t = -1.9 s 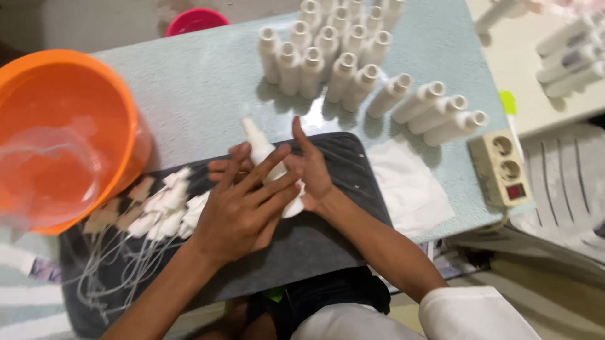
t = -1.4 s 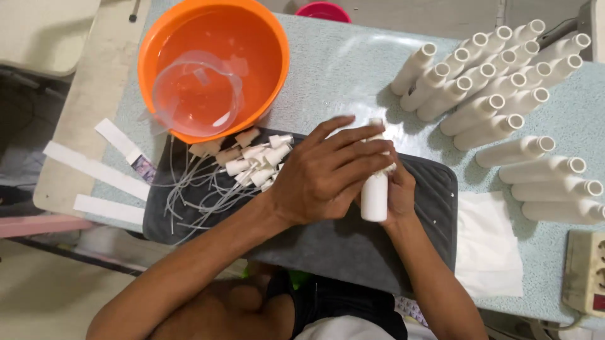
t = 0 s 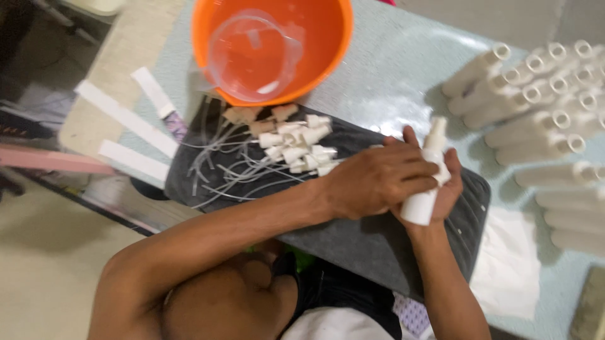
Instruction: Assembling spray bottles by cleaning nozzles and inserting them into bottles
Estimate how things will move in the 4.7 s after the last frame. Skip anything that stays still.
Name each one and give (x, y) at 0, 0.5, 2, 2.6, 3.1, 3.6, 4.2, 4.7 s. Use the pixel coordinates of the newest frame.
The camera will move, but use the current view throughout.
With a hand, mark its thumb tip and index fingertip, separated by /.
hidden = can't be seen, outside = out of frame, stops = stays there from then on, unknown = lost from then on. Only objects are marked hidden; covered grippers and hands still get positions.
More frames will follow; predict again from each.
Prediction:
white spray bottle with nozzle: (426, 175) (441, 163) (434, 169) (428, 165) (427, 165) (419, 169) (430, 181) (429, 179)
crumpled white tissue: (441, 174) (454, 217) (439, 207) (418, 206) (416, 207) (432, 209) (433, 227) (439, 226)
left hand: (420, 181)/(434, 185) (442, 232)/(449, 228) (431, 225)/(428, 225) (411, 212)/(428, 181) (413, 206)/(416, 186) (431, 212)/(430, 192) (427, 226)/(427, 221) (434, 221)/(433, 221)
right hand: (452, 154)/(408, 127) (469, 141)/(425, 113) (472, 148)/(431, 127) (459, 147)/(424, 133) (455, 145)/(422, 129) (442, 151)/(407, 135) (469, 156)/(409, 126) (467, 152)/(405, 126)

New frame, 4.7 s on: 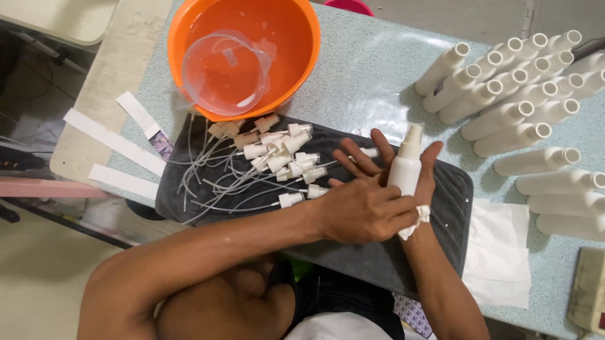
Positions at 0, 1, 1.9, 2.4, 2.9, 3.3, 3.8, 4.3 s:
white spray bottle with nozzle: (405, 175) (375, 165) (371, 186) (400, 174) (416, 178) (405, 190) (425, 185) (418, 176)
crumpled white tissue: (416, 219) (382, 198) (396, 169) (416, 217) (425, 225) (423, 184) (434, 207) (424, 221)
left hand: (411, 214)/(411, 215) (376, 189)/(380, 185) (393, 162)/(384, 162) (416, 210)/(412, 208) (418, 219)/(421, 214) (416, 179)/(422, 171) (414, 207)/(426, 201) (414, 216)/(421, 215)
right hand: (438, 146)/(376, 126) (421, 145)/(358, 149) (408, 148)/(353, 152) (437, 153)/(369, 131) (452, 160)/(385, 126) (424, 158)/(416, 162) (432, 162)/(384, 143) (437, 156)/(401, 143)

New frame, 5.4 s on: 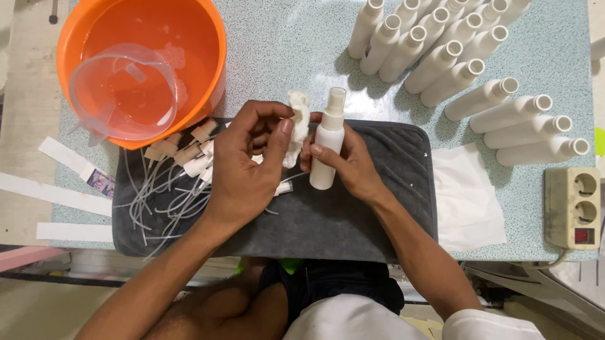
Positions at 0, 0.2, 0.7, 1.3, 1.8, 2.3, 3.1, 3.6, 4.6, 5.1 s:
white spray bottle with nozzle: (328, 142) (322, 153) (318, 156) (323, 158) (333, 163) (346, 170) (363, 169) (372, 168) (317, 136) (308, 134)
crumpled white tissue: (297, 127) (325, 144) (321, 133) (337, 145) (336, 148) (341, 147) (366, 141) (374, 141) (339, 144) (332, 134)
left hand: (283, 118)/(292, 109) (313, 145)/(319, 133) (307, 137)/(316, 127) (326, 143)/(330, 136) (327, 147)/(334, 140) (334, 142)/(341, 136) (357, 129)/(369, 125) (367, 141)/(371, 134) (328, 154)/(325, 140) (320, 147)/(325, 135)
right hand: (310, 151)/(307, 116) (297, 165)/(309, 147) (303, 158)/(317, 157) (308, 165)/(312, 170) (320, 185)/(309, 179) (356, 182)/(308, 197) (389, 172)/(356, 208) (378, 173)/(353, 193) (306, 164)/(325, 170) (320, 154)/(335, 156)

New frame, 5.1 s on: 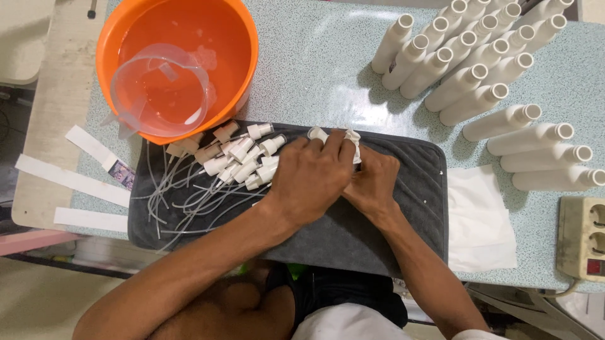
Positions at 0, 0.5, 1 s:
white spray bottle with nozzle: (326, 144) (353, 150) (358, 158)
crumpled white tissue: (352, 145) (326, 142) (332, 131)
left hand: (339, 157)/(345, 147) (328, 126)/(328, 128) (343, 125)/(339, 129)
right hand: (336, 164)/(351, 167) (329, 157)/(341, 159) (328, 168)/(333, 157)

